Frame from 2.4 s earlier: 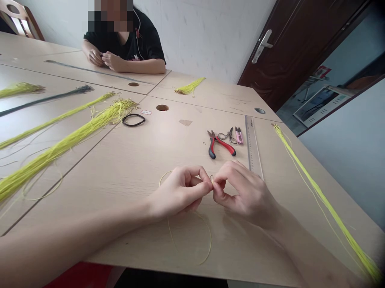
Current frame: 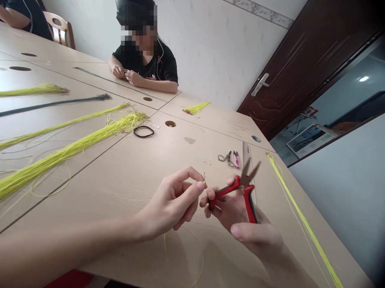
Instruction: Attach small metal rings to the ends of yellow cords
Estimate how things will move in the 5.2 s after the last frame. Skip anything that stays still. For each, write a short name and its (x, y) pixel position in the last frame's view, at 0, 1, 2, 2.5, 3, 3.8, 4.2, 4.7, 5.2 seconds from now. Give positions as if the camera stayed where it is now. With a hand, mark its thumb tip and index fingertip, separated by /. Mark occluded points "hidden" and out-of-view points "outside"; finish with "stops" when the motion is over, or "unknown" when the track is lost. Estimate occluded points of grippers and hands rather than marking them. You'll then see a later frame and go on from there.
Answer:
red and black pliers: (242, 187) (225, 199) (225, 191) (222, 191) (220, 190) (225, 191) (222, 192) (215, 189) (213, 187)
yellow cord with small metal ring: (205, 182) (207, 195) (207, 187) (202, 182) (201, 183) (207, 179) (205, 177) (209, 187) (211, 193)
left hand: (204, 182)/(201, 193) (205, 191)/(203, 203) (206, 220)/(195, 224) (204, 181)/(194, 196) (209, 183)/(194, 196) (210, 177)/(209, 185) (209, 177)/(202, 186) (212, 190)/(206, 198) (214, 197)/(209, 206)
right hand: (234, 232)/(223, 183) (221, 196)/(222, 191) (219, 196)/(222, 201) (215, 197)/(218, 200) (211, 195)/(216, 201) (218, 197)/(221, 198) (215, 195)/(218, 195) (210, 192)/(211, 183) (209, 193)/(208, 186)

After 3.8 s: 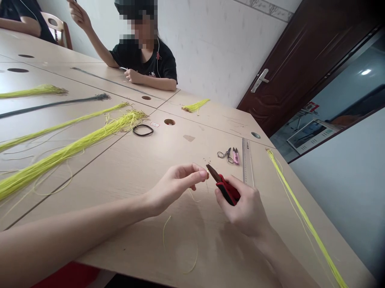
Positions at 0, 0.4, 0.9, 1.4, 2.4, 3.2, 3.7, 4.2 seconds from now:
red and black pliers: (224, 186) (221, 187) (214, 185) (212, 183) stops
yellow cord with small metal ring: (206, 174) (204, 173) (208, 182) (209, 188) (211, 196) (212, 200) stops
left hand: (209, 173)/(208, 181) (207, 173)/(201, 181) (211, 185)/(205, 192) (213, 191)/(208, 200) (213, 199)/(204, 206) (217, 201)/(206, 209) (218, 201)/(208, 208) (219, 201)/(210, 209)
right hand: (218, 192)/(220, 194) (215, 191)/(218, 190) (210, 188)/(210, 179) (209, 189)/(208, 182) (214, 195)/(214, 201) (216, 200)/(216, 204) (220, 200)/(218, 203) (220, 202)/(218, 203)

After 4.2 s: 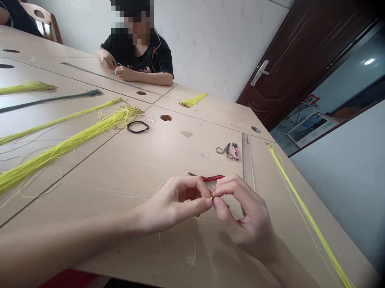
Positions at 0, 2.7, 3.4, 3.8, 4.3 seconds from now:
clear plastic ruler: (248, 164) (373, 206) (275, 192) (267, 201) (269, 197)
yellow cord with small metal ring: (212, 198) (206, 193) (202, 177) (208, 190) (208, 193)
left hand: (216, 200)/(207, 208) (214, 196)/(204, 203) (204, 179)/(200, 188) (210, 192)/(205, 204) (212, 197)/(207, 207)
right hand: (218, 200)/(215, 203) (298, 235)/(271, 211) (250, 197)/(248, 187) (252, 196)/(253, 189) (249, 193)/(249, 187)

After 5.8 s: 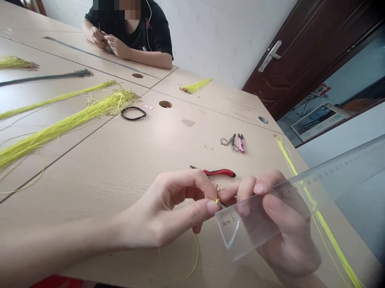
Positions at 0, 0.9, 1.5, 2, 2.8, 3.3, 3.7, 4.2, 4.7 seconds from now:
clear plastic ruler: (310, 196) (310, 194) (312, 193) (313, 192) (314, 191) (322, 184) (270, 139) (262, 160) (253, 161)
yellow cord with small metal ring: (217, 201) (215, 192) (215, 192) (215, 193) (215, 194) (215, 195) (215, 196) (215, 196) (211, 186)
left hand: (220, 204)/(213, 213) (222, 195)/(212, 209) (220, 196)/(214, 207) (220, 198)/(215, 209) (221, 197)/(214, 208) (222, 197)/(215, 208) (223, 197)/(212, 208) (218, 199)/(209, 207) (217, 190)/(206, 200)
right hand: (268, 193)/(269, 200) (264, 190)/(263, 192) (265, 186)/(262, 187) (264, 186)/(259, 184) (262, 185)/(258, 185) (266, 186)/(266, 191) (251, 172)/(246, 183) (257, 182)/(255, 188) (251, 175)/(256, 186)

